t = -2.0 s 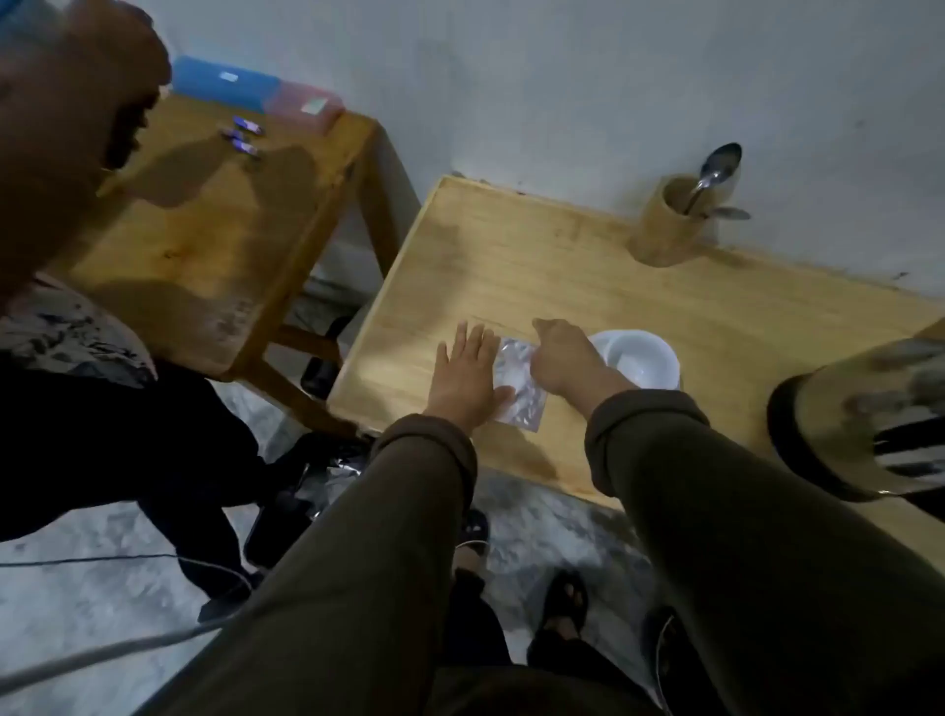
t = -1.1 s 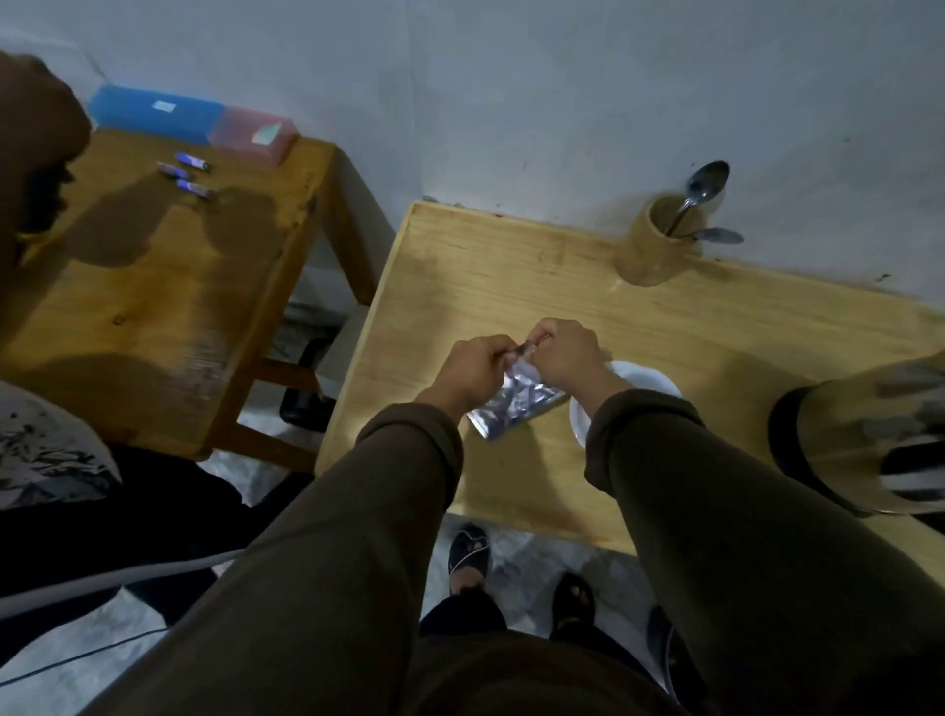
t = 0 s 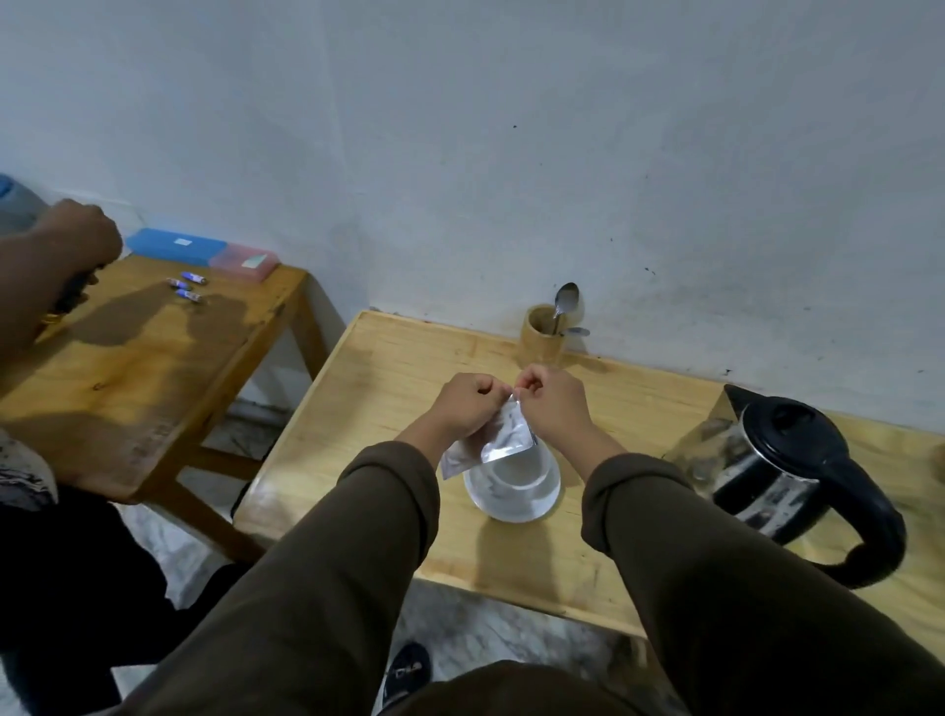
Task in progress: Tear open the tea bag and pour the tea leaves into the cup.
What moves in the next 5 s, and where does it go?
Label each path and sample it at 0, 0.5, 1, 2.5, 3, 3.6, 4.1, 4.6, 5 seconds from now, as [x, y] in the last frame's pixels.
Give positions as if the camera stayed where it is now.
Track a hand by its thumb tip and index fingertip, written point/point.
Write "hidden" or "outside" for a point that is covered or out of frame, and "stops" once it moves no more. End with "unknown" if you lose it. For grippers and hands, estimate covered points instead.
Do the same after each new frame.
silver foil tea packet: [495, 435] [486, 432] [493, 441] [510, 444] [517, 432] [520, 434] [518, 435] [516, 436] [509, 454]
left hand: [505, 389]/[513, 404] [492, 385]/[506, 401] [479, 392]/[496, 401] [493, 381]/[495, 418] [495, 382]/[500, 416] [507, 429]/[509, 428] [508, 434]/[504, 428] [494, 408]/[501, 421] [495, 431]/[493, 442]
right hand: [523, 391]/[517, 394] [515, 404]/[509, 405] [532, 431]/[529, 434] [525, 444]/[525, 454] [530, 440]/[543, 452] [530, 443]/[548, 452] [524, 448]/[546, 450] [530, 440]/[538, 440] [531, 448]/[533, 454]

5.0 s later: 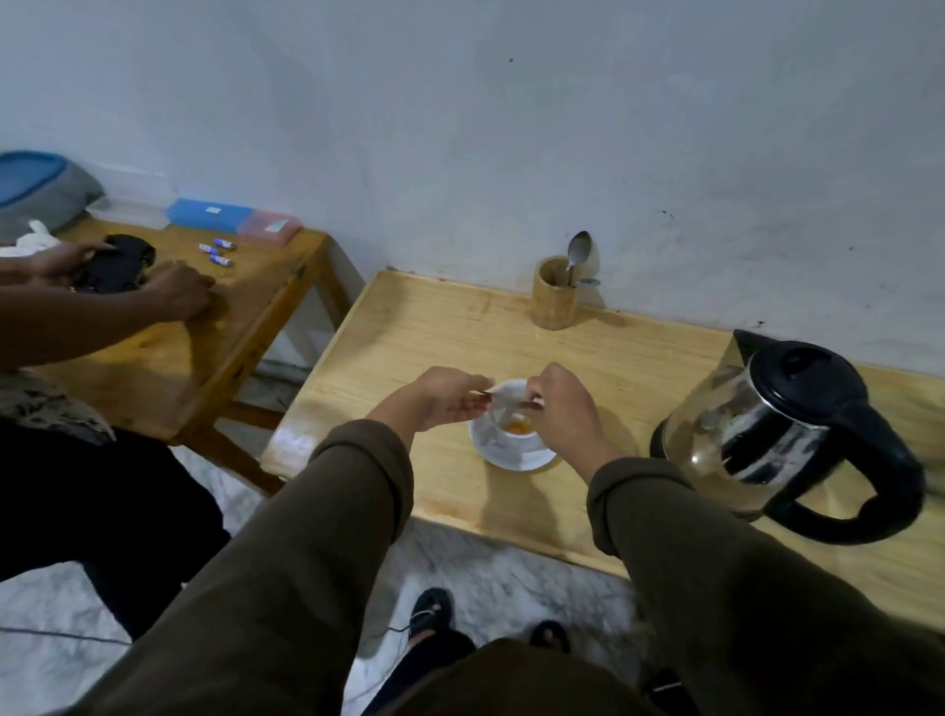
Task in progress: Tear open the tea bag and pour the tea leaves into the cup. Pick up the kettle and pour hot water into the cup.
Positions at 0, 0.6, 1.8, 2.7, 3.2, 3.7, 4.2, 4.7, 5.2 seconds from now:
silver foil tea packet: [509, 403] [486, 391] [428, 422] stops
steel kettle with black handle: [772, 435] [772, 435] [772, 435] [756, 432] [736, 420] [645, 456] [625, 432] [618, 423] [619, 421]
left hand: [492, 379]/[490, 391] [454, 412]/[450, 401] [469, 463]/[456, 434] [525, 480]/[485, 427] [524, 486]/[485, 424] [527, 480]/[485, 425] [522, 483]/[484, 426] stops
right hand: [530, 397]/[532, 403] [499, 413]/[516, 398] [518, 444]/[509, 432] [844, 481]/[902, 446] [821, 437]/[848, 410] [691, 397]/[685, 366] [620, 357]/[618, 332] [597, 347]/[594, 323] [597, 338]/[593, 317]

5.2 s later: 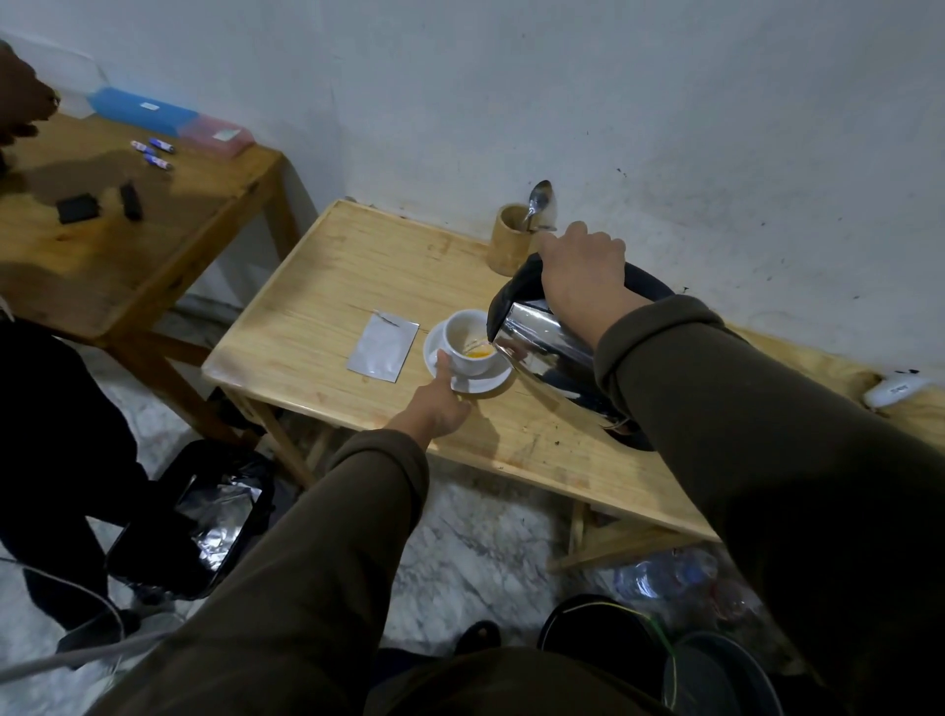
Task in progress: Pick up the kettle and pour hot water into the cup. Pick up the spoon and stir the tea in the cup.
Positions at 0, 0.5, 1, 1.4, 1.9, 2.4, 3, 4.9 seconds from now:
steel kettle with black handle: [564, 347] [566, 345] [566, 345] [567, 345] [588, 353] [673, 348] [716, 369] [651, 328]
left hand: [469, 403]/[440, 347] [468, 403]/[439, 346] [466, 403]/[439, 346] [467, 404]/[439, 346] [472, 401]/[438, 346] [479, 412]/[453, 380] [488, 412]/[458, 376] [438, 353]/[440, 360]
right hand: [556, 258]/[554, 241] [560, 259]/[557, 239] [557, 258]/[556, 239] [558, 255]/[556, 236] [621, 285]/[620, 260] [735, 349]/[750, 324] [747, 408]/[771, 385] [539, 239]/[533, 248]

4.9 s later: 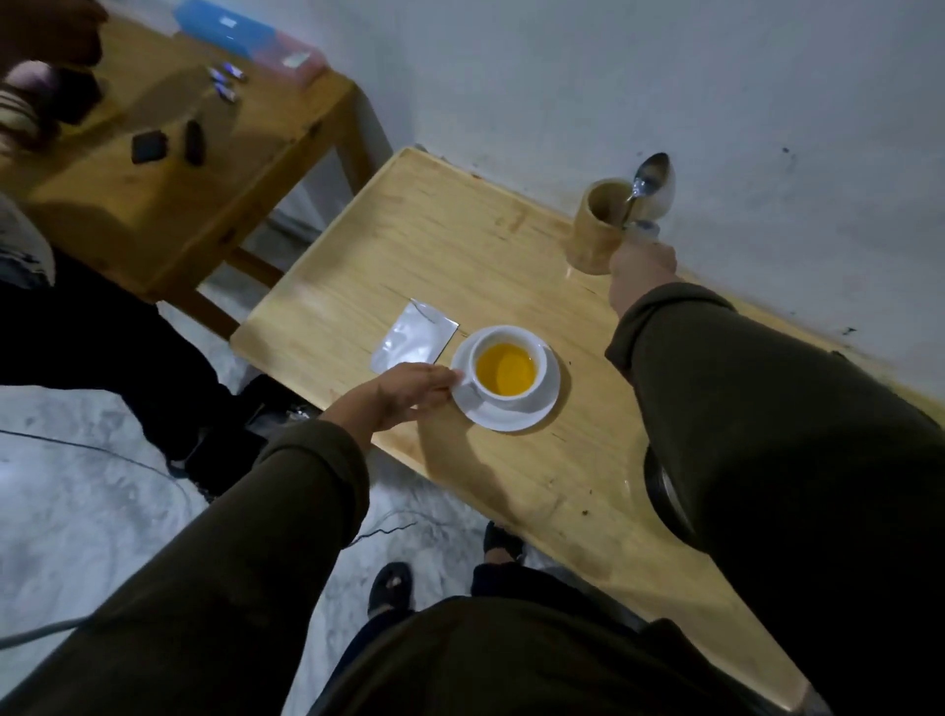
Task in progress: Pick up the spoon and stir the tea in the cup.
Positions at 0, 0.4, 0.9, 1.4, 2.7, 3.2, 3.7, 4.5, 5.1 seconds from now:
small metal teaspoon: [632, 227] [625, 223] [614, 206] [619, 174] [512, 379] [510, 374] [499, 363] [514, 364] [516, 364]
right hand: [627, 246]/[620, 252] [629, 229]/[639, 223] [607, 211]/[592, 210] [616, 177]/[604, 175] [533, 363]/[541, 348] [527, 357]/[523, 365] [508, 342]/[505, 356] [529, 342]/[524, 349] [531, 339]/[523, 349]

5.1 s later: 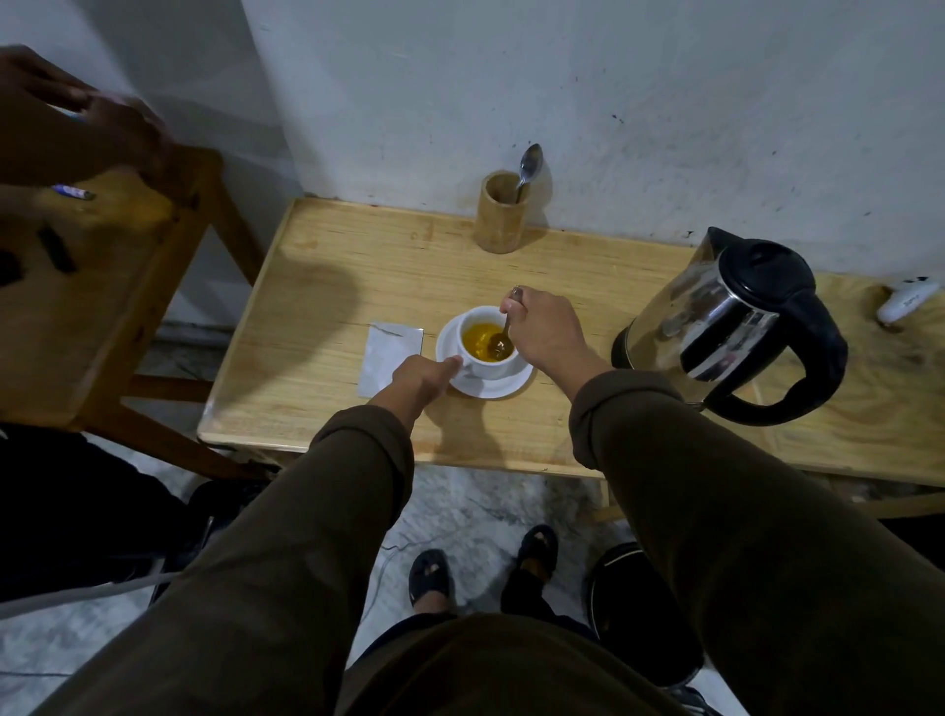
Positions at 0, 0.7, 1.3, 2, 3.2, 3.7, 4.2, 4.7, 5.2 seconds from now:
right hand: [513, 298]/[505, 312] [510, 304]/[497, 312] [504, 303]/[493, 312] [504, 302]/[498, 318] [510, 299]/[498, 309] [511, 302]/[498, 310] [509, 303]/[497, 310] [510, 303]/[504, 313] [493, 322]/[494, 336]

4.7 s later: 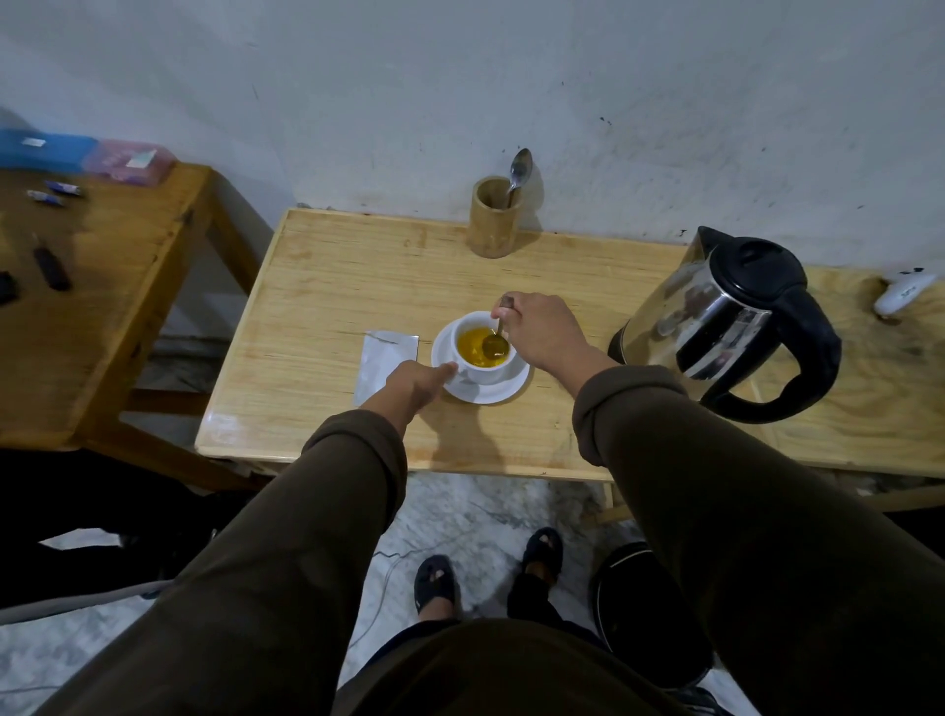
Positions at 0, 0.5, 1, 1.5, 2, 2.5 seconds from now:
small metal teaspoon: [501, 325] [490, 337] [510, 373] [560, 383] [558, 390] [558, 390]
right hand: [503, 308]/[497, 318] [486, 327]/[487, 342] [516, 380]/[516, 386] [565, 414]/[565, 406] [564, 415]/[559, 412] [563, 411]/[570, 418]

